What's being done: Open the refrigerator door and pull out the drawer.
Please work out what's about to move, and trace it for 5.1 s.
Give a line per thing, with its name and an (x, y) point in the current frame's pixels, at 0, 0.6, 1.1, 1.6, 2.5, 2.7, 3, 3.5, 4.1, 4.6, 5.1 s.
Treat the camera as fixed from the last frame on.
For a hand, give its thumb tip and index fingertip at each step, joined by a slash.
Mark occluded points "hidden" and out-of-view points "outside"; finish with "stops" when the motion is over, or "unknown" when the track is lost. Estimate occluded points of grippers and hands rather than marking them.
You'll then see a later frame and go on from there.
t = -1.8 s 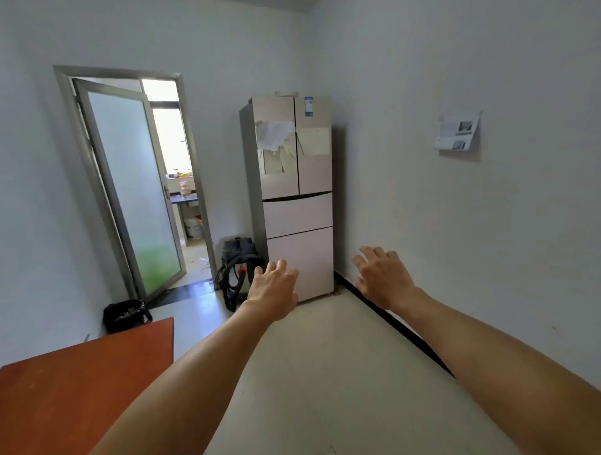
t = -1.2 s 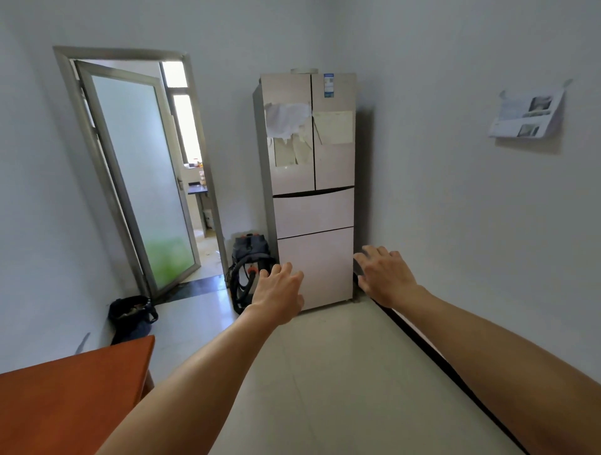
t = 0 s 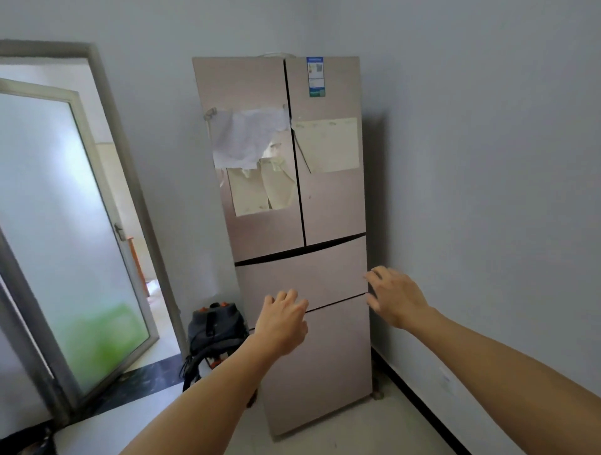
right refrigerator door: (329, 150) (329, 150) (326, 168) (330, 181) (364, 162) (371, 153) (377, 147) (382, 148) (361, 197) stops
left refrigerator door with torn papers: (252, 158) (252, 158) (252, 158) (252, 158) (252, 158) (252, 158) (252, 158) (252, 158) (252, 158) (252, 158) (265, 178)
left hand: (305, 317)/(304, 302) (293, 248)/(293, 244) (301, 215)/(304, 205) (306, 214)/(308, 203) (337, 217)/(336, 206) (339, 197)/(335, 187) (355, 170)/(349, 159) (386, 167)/(377, 162) (317, 219)/(314, 221) (272, 244)/(275, 254) (268, 243)/(274, 252)
right hand: (366, 292)/(368, 278) (331, 247)/(333, 239) (327, 230)/(331, 238) (334, 234)/(327, 243) (386, 224)/(388, 228) (379, 208)/(379, 203) (369, 221)/(369, 216) (397, 214)/(403, 215) (356, 213)/(356, 211) (301, 202)/(303, 190) (294, 195)/(294, 189)

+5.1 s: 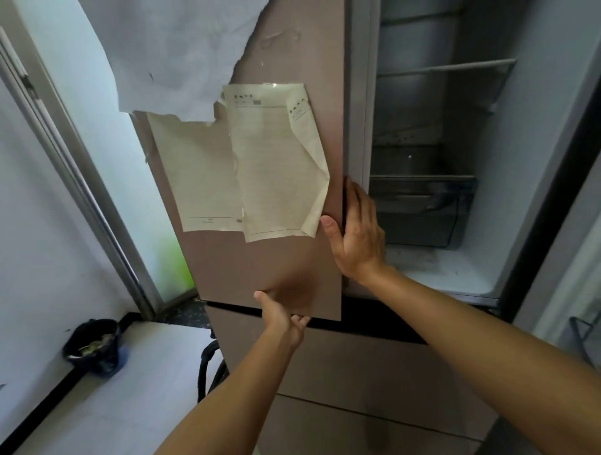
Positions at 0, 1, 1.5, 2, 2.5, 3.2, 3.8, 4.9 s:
left refrigerator door with torn papers: (246, 150) (114, 172) outside (2, 177) outside stops
clear refrigerator drawer: (418, 212) (418, 212) (418, 212) (418, 212) (418, 212) (418, 212) (356, 206) (336, 260)
left hand: (261, 289)/(284, 297) (91, 362)/(118, 372) (51, 362)/outside outside outside (244, 275)/(246, 257) (309, 197)/(315, 184) (278, 230)/(293, 218)
right hand: (324, 211)/(348, 182) (271, 313)/(290, 281) (176, 310)/(196, 325) (113, 344)/(122, 324) (105, 350)/(107, 319) (360, 254)/(365, 226) (402, 206)/(395, 186) (406, 239)/(401, 224)

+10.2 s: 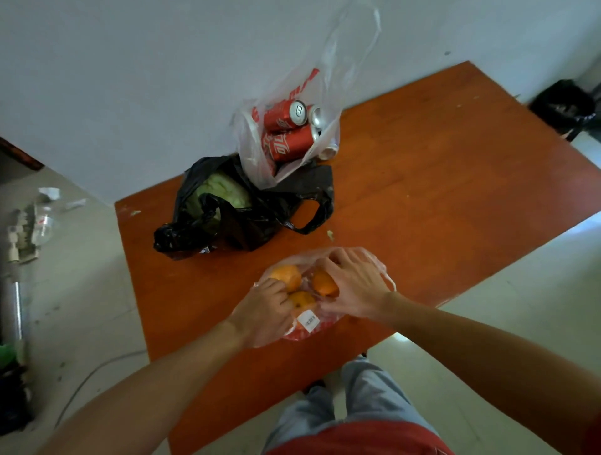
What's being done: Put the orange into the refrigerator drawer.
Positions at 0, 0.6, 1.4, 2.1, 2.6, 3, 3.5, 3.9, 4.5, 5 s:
thin clear plastic bag: (308, 298) (298, 301) (305, 278) stops
orange: (300, 302) (311, 333) (541, 315) outside outside hidden hidden hidden hidden hidden
orange: (324, 282) (353, 283) outside outside outside hidden hidden hidden hidden hidden
left hand: (295, 314)/(290, 314) (305, 345)/(320, 310) (502, 316)/(536, 275) outside outside unknown
right hand: (317, 305)/(317, 262) (349, 300)/(347, 261) outside outside outside unknown

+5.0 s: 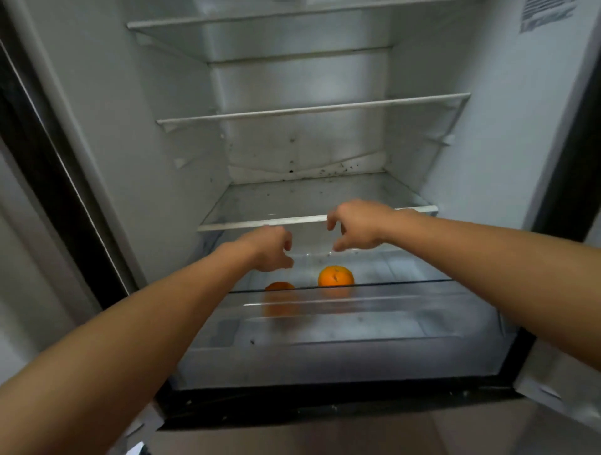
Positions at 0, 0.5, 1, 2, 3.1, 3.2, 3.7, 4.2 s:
left hand: (294, 260)/(288, 245) (211, 313)/(207, 300) unknown
right hand: (331, 248)/(328, 226) (282, 289)/(275, 270) unknown

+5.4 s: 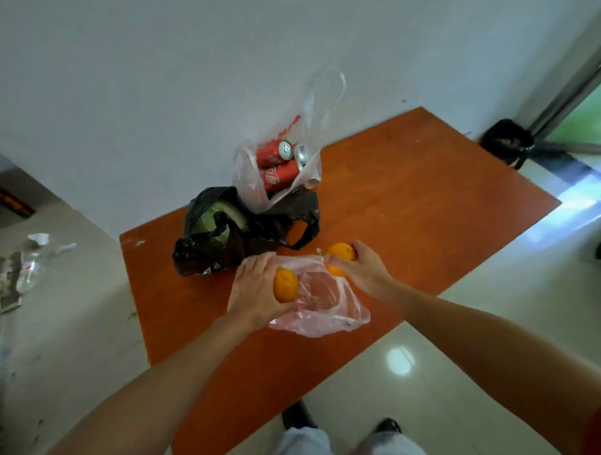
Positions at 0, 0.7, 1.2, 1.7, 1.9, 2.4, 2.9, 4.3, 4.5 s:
orange: (285, 285) outside outside outside outside hidden hidden outside outside
orange: (340, 258) outside outside outside outside hidden hidden outside outside
left hand: (301, 304)/(282, 264) outside outside outside outside unknown
right hand: (325, 259)/(340, 256) outside outside outside outside unknown

